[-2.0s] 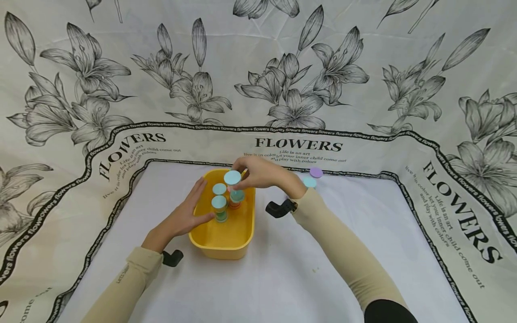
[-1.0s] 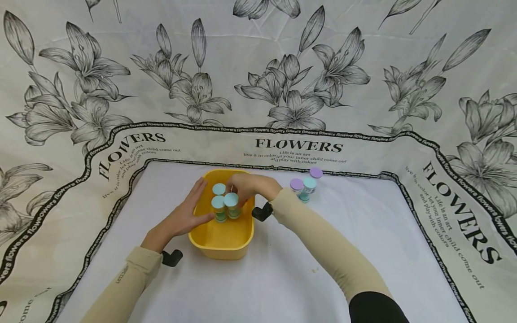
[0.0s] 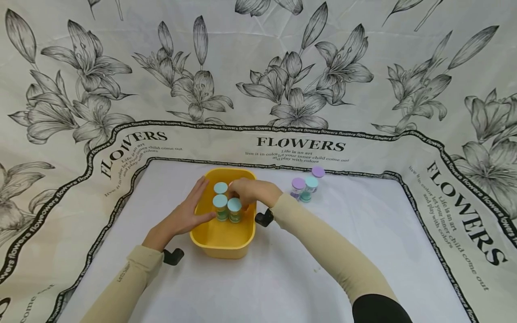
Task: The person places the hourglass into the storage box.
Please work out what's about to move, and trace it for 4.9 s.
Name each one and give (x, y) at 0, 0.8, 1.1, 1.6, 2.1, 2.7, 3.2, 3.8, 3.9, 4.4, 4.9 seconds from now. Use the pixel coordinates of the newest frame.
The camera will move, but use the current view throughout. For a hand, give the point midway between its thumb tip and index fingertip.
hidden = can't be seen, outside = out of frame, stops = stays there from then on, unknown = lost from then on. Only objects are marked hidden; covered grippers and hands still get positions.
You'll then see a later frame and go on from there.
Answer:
teal hourglass: (309, 188) (309, 188) (309, 188) (309, 188) (309, 188) (309, 188) (309, 190) (316, 192) (319, 189) (311, 174) (283, 173)
right hand: (246, 206) (246, 204) (248, 188) (291, 167) (321, 176) (321, 185) (318, 186) (325, 186) (328, 183) (319, 170) (288, 168)

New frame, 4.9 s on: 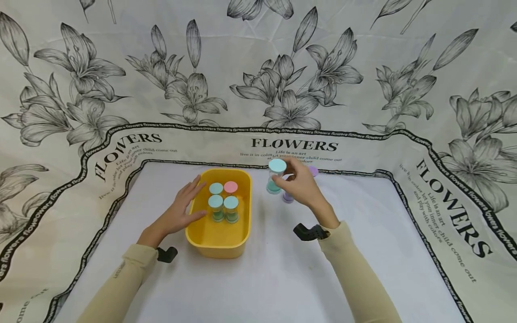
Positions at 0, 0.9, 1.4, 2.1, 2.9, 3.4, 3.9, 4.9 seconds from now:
teal hourglass: (275, 176) (227, 195) (224, 210) (221, 220) (217, 221) (213, 225) stops
right hand: (282, 169) (233, 192) (231, 206) (227, 217) (222, 218) (219, 222) (220, 223) (259, 172)

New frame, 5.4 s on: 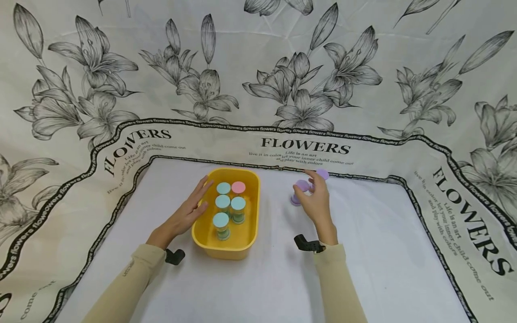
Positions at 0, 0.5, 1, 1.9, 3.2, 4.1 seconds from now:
purple hourglass: (299, 193) (299, 193) (299, 193) (286, 200) (246, 203) (238, 224)
right hand: (307, 179) (310, 185) (308, 187) (294, 195) (254, 199) (246, 221)

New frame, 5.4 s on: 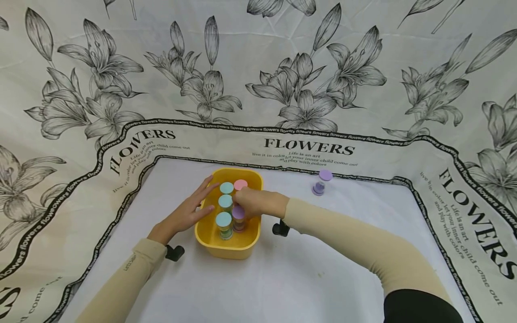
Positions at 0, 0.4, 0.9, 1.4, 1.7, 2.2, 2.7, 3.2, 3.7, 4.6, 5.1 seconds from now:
purple hourglass: (322, 183) (322, 183) (322, 183) (322, 183) (322, 183) (322, 183) (322, 183) (322, 179) (302, 167) (257, 190) (243, 213)
right hand: (248, 215) (246, 215) (247, 202) (284, 157) (316, 154) (338, 166) (335, 173) (329, 173) (311, 165) (261, 187) (247, 213)

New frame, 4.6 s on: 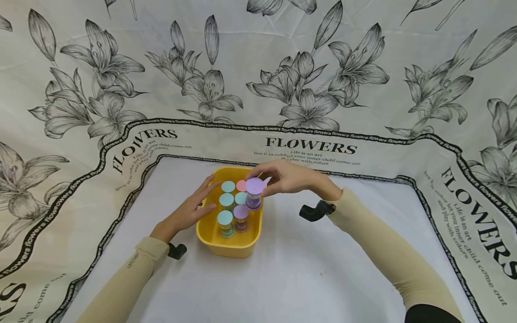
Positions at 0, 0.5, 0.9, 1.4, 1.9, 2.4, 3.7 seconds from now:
purple hourglass: (254, 194) (241, 215) (241, 224) (244, 229) stops
right hand: (261, 188) (246, 214) (247, 221) (250, 229) (249, 230) (252, 227) (274, 195)

